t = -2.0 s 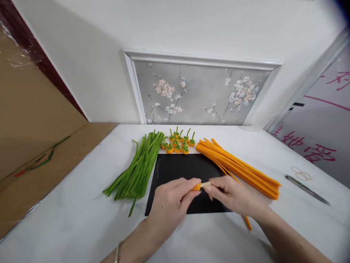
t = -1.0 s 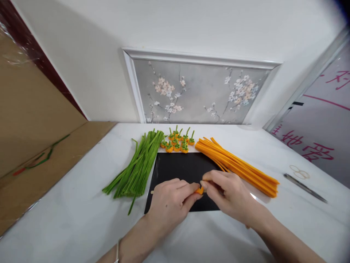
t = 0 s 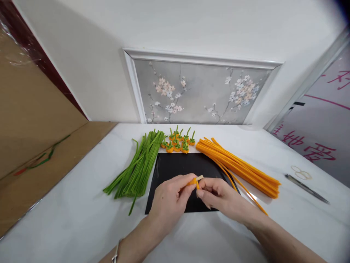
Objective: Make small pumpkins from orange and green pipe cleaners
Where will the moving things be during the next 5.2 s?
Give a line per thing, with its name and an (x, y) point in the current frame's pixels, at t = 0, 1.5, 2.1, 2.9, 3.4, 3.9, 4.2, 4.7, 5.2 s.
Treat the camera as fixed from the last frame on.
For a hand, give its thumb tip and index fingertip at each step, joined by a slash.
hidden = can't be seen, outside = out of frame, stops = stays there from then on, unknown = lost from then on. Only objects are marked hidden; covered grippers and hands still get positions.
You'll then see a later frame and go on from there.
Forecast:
orange pipe cleaner coil: (195, 183) (198, 186) (198, 190) (197, 186) (196, 189) (199, 187) (197, 187) (198, 191) (198, 187)
thin wooden stick: (199, 178) (180, 189) (182, 193) (203, 182) (204, 185) (205, 185) (205, 185) (206, 189) (197, 187)
left hand: (191, 183)/(199, 182) (195, 186)/(197, 187) (197, 192)/(196, 201) (203, 189)/(200, 204) (201, 194)/(204, 181) (193, 189)/(198, 189) (194, 191)/(197, 189) (192, 193)/(198, 190) (190, 189)/(195, 188)
right hand: (195, 191)/(202, 200) (201, 182)/(207, 196) (203, 188)/(204, 196) (211, 181)/(207, 184) (209, 184)/(205, 187) (206, 184)/(202, 184) (206, 186)/(204, 188) (203, 193)/(198, 188) (208, 190)/(203, 184)

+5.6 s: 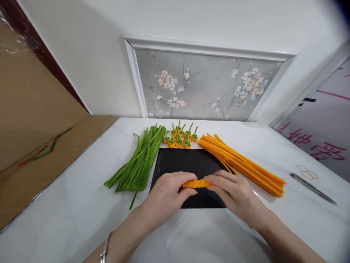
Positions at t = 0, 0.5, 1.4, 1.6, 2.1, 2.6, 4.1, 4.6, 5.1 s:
thin wooden stick: (197, 183) (199, 188) (197, 183) (198, 182) (190, 180) (186, 184) (212, 183) (219, 183) (212, 190)
left hand: (193, 188)/(200, 186) (196, 189)/(201, 192) (195, 193)/(199, 180) (191, 183)/(196, 187) (189, 183)/(192, 181) (194, 192)/(196, 174) (191, 183)/(198, 184) (193, 183)/(199, 181) (198, 197)/(196, 188)
right hand: (213, 185)/(202, 181) (209, 187)/(202, 186) (210, 185)/(205, 182) (211, 183)/(206, 181) (214, 181)/(208, 179) (211, 185)/(205, 182) (210, 184)/(207, 190) (209, 186)/(204, 179) (207, 189)/(197, 182)

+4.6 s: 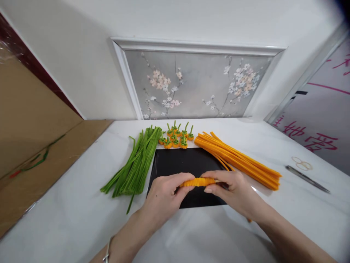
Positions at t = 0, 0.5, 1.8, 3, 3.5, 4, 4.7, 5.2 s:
orange pipe cleaner coil: (198, 182) (198, 189) (184, 176) (185, 179) (185, 180) (185, 181) (179, 170) (181, 173)
thin wooden stick: (215, 181) (209, 189) (213, 154) (203, 162) stops
green pipe cleaner: (132, 199) (132, 199) (132, 199) (132, 199) (129, 208) (186, 189) (252, 172) (238, 169)
left hand: (190, 184)/(196, 181) (196, 197)/(194, 188) (184, 176)/(187, 184) (188, 181)/(191, 178) unknown
right hand: (206, 185)/(200, 179) (204, 188)/(194, 182) (229, 156)/(225, 161) (201, 176)/(197, 178) (126, 190)/(114, 191) (191, 164)/(165, 167) (215, 163)/(206, 167) (214, 168)/(203, 171)

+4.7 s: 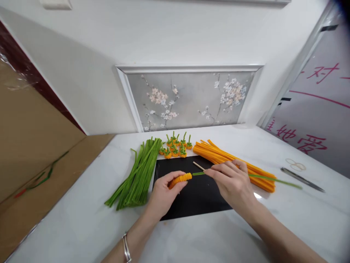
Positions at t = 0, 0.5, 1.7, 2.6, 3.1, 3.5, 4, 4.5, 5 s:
orange pipe cleaner coil: (181, 179) (184, 181) (190, 185) (191, 183) (193, 185) (189, 183) (191, 185) (193, 186) (190, 184)
green pipe cleaner: (246, 175) (234, 174) (222, 177) (221, 179) (221, 180) (211, 180) (210, 178) (216, 180) (211, 179)
left hand: (185, 182)/(186, 175) (188, 184)/(190, 177) (193, 189)/(191, 179) (190, 187)/(192, 182) (191, 189)/(194, 184) (187, 185)/(190, 179) (194, 194)/(194, 177) (191, 189)/(194, 184) (190, 188)/(191, 181)
right hand: (214, 170)/(205, 173) (214, 174)/(203, 178) (208, 180)/(202, 178) (212, 177)/(205, 179) (210, 181)/(202, 175) (212, 178)/(207, 180) (212, 177)/(207, 178) (209, 181)/(205, 182) (215, 179)/(211, 180)

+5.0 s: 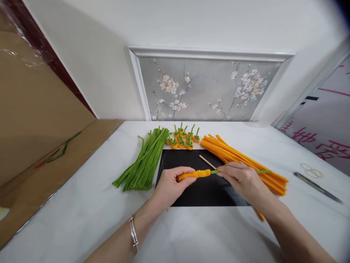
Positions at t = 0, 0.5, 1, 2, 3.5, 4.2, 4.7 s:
orange pipe cleaner coil: (194, 175) (197, 178) (199, 171) (204, 173) (200, 177) stops
green pipe cleaner: (217, 172) (219, 177) (221, 171) (223, 170) (216, 178) (215, 180) (216, 175)
left hand: (194, 178)/(195, 172) (196, 181)/(198, 176) (194, 175)/(194, 169) (193, 177)/(196, 173) (194, 184)/(199, 173) (199, 183)/(203, 181) (196, 171)/(201, 170)
right hand: (220, 173)/(215, 173) (215, 176)/(210, 178) (220, 171)/(214, 166) (222, 169)/(217, 170) (216, 178)/(209, 176) (211, 181)/(205, 178) (216, 176)/(207, 172)

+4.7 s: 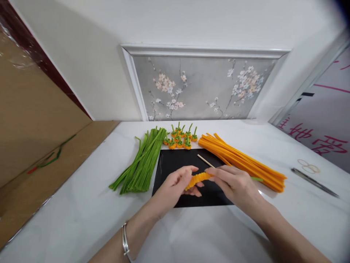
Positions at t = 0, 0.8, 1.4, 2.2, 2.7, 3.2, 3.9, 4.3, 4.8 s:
orange pipe cleaner coil: (197, 179) (192, 163) (201, 174) (202, 167) (201, 192) (204, 185) (203, 174) (194, 162) (196, 160)
green pipe cleaner: (214, 175) (222, 180) (238, 164) (230, 157) (217, 171) (210, 177) (221, 167) (209, 161) (212, 160)
left hand: (194, 172)/(199, 170) (184, 168)/(187, 162) (202, 190)/(205, 181) (198, 179)/(198, 177) (202, 178)/(210, 187) (207, 180)/(209, 195) (196, 176)/(198, 169) (194, 175)/(192, 164) (202, 181)/(194, 162)
right hand: (214, 176)/(205, 172) (224, 176)/(212, 183) (229, 162)/(221, 160) (234, 155)/(226, 155) (224, 158)/(222, 166) (213, 166)/(212, 175) (248, 151)/(238, 147) (210, 182)/(199, 185) (212, 186)/(209, 193)

